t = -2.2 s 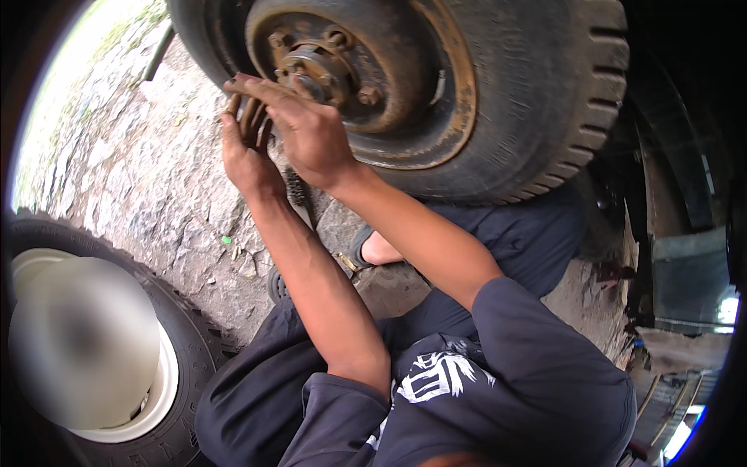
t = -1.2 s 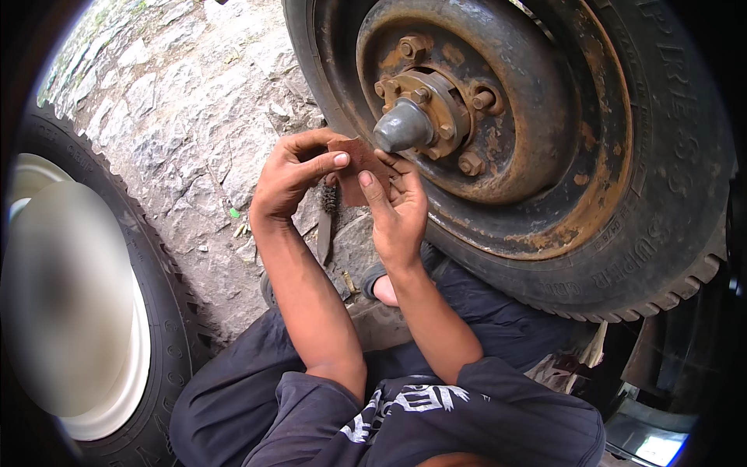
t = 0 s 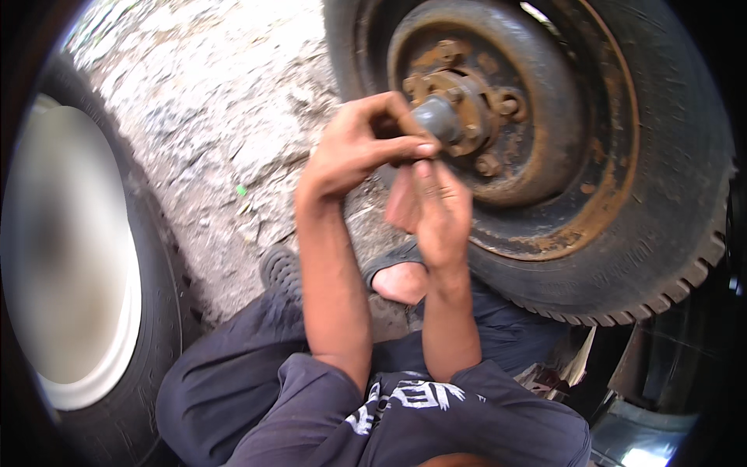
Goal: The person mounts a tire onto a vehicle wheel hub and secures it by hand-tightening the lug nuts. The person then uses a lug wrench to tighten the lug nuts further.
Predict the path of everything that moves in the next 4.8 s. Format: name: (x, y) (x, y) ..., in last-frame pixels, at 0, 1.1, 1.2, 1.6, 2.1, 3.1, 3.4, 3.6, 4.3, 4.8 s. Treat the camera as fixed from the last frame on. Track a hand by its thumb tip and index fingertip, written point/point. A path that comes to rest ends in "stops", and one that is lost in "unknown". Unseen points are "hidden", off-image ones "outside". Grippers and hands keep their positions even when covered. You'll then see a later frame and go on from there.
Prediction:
reddish-brown sandpaper piece: (404, 198) (485, 168) (474, 171) (458, 181) (464, 204) (471, 208) (469, 207) (467, 207) (474, 207) (461, 220)
left hand: (431, 150)/(418, 135) (514, 123)/(510, 100) (502, 121)/(500, 100) (484, 127)/(477, 105) (468, 107)/(441, 68) (469, 117)/(445, 68) (470, 118)/(445, 69) (464, 117)/(441, 69) (427, 97)/(409, 73) (392, 96)/(391, 94)
right hand: (421, 161)/(400, 145) (501, 145)/(503, 132) (493, 149)/(497, 135) (487, 151)/(472, 148) (492, 140)/(471, 142) (490, 141)/(477, 154) (489, 142)/(475, 152) (487, 141)/(474, 154) (488, 141)/(478, 155) (478, 151)/(469, 173)

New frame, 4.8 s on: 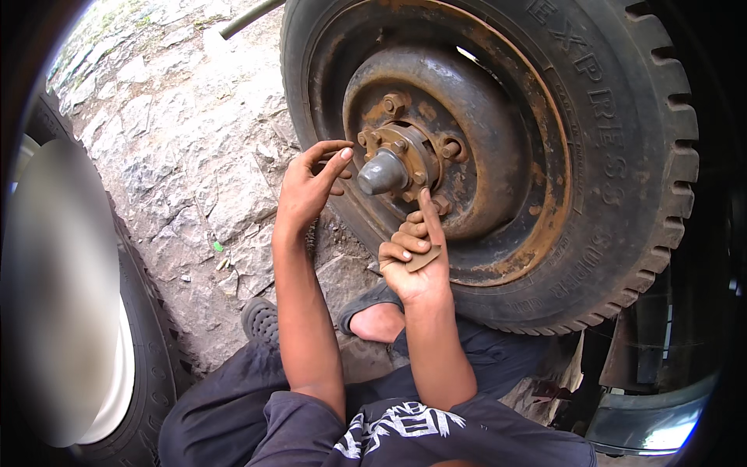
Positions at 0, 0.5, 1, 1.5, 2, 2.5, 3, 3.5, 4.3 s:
reddish-brown sandpaper piece: (424, 258) (382, 232) (385, 239) (382, 241) (386, 238) (386, 231) (443, 219) (445, 219) (384, 188)
left hand: (350, 151)/(350, 147) (380, 199)/(374, 205) (386, 196)/(382, 197) (380, 199)/(380, 174) (388, 198)/(387, 180) (389, 191)/(382, 180) (418, 187)/(412, 175) (445, 191)/(439, 170) (394, 163)/(387, 153)
right hand: (433, 193)/(426, 214) (394, 212)/(386, 208) (386, 220)/(392, 201) (387, 217)/(392, 203) (389, 213)/(395, 206) (390, 212)/(394, 205) (424, 200)/(430, 195) (423, 204)/(448, 176) (437, 225)/(439, 188)

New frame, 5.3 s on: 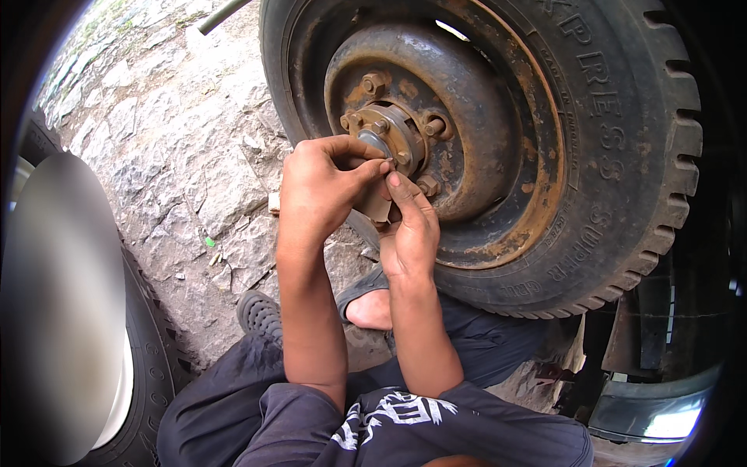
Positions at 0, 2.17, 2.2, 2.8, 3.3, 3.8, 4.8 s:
reddish-brown sandpaper piece: (376, 198) (401, 214) (401, 215) (410, 176) (410, 174) (406, 154) (387, 139)
left hand: (383, 163)/(375, 158) (406, 196)/(409, 174) (406, 196)/(409, 174) (367, 143)/(361, 135) (359, 137)/(352, 133) (352, 122)/(348, 123) (317, 117)/(327, 120)
right hand: (396, 175)/(388, 166) (424, 206)/(418, 178) (424, 206)/(421, 179) (407, 171)/(406, 144) (407, 161)/(409, 135) (416, 164)/(410, 126) (377, 117)/(371, 113)

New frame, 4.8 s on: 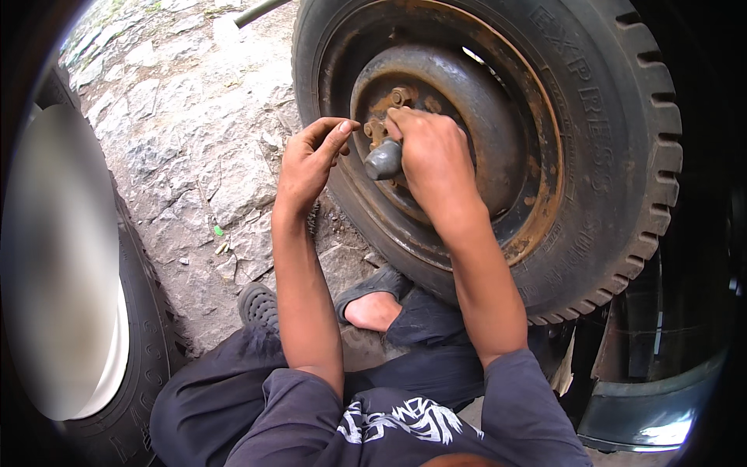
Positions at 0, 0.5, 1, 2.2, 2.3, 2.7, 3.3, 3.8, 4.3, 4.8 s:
reddish-brown sandpaper piece: (412, 150) (404, 142) (348, 155) (375, 145) (377, 144) (374, 139) (376, 142) (374, 142) (373, 150) (376, 148)
left hand: (349, 123)/(356, 127) (377, 129)/(387, 138) (339, 122)/(344, 120) (377, 135)/(373, 128) (378, 133)/(374, 126) (379, 120)/(378, 117) (379, 130)/(377, 124) (377, 128)/(378, 125) (379, 138)/(379, 134) (383, 135)/(381, 128)
right hand: (405, 129)/(399, 126) (418, 142)/(405, 118) (384, 214)/(383, 178) (445, 228)/(444, 206) (442, 227)/(441, 206) (443, 223)/(442, 198) (438, 231)/(437, 212) (434, 237)/(431, 217) (527, 255)/(548, 233) (639, 235)/(662, 207)

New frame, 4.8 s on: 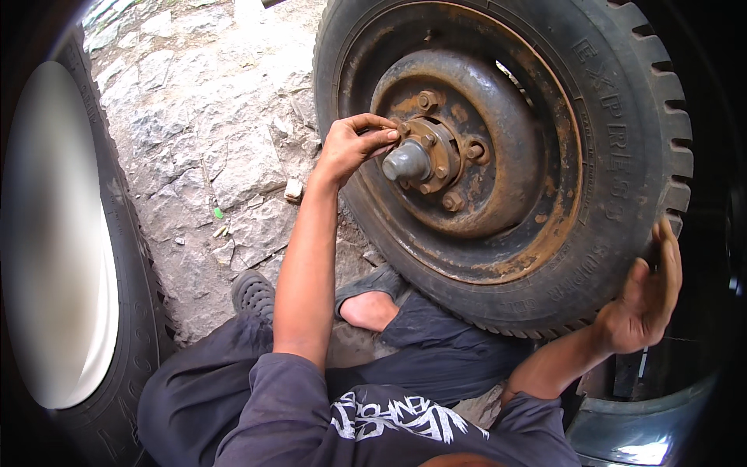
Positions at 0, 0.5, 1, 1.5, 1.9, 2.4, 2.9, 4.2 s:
reddish-brown sandpaper piece: (386, 145) (380, 134) (385, 132) (372, 153) (372, 153) (368, 158) (376, 147) (379, 145)
left hand: (395, 133)/(393, 125) (395, 135)/(388, 125) (396, 129)/(391, 118) (394, 141)/(392, 132) (398, 140)/(391, 136) (386, 144)/(381, 141) (389, 131)/(386, 128) (389, 124)/(387, 117)
right hand: (642, 263)/(666, 239) (632, 259)/(653, 234) (455, 138)/(451, 112) (409, 136)/(397, 120) (411, 133)/(402, 119) (415, 138)/(405, 124) (415, 136)/(404, 123) (447, 150)/(430, 132)

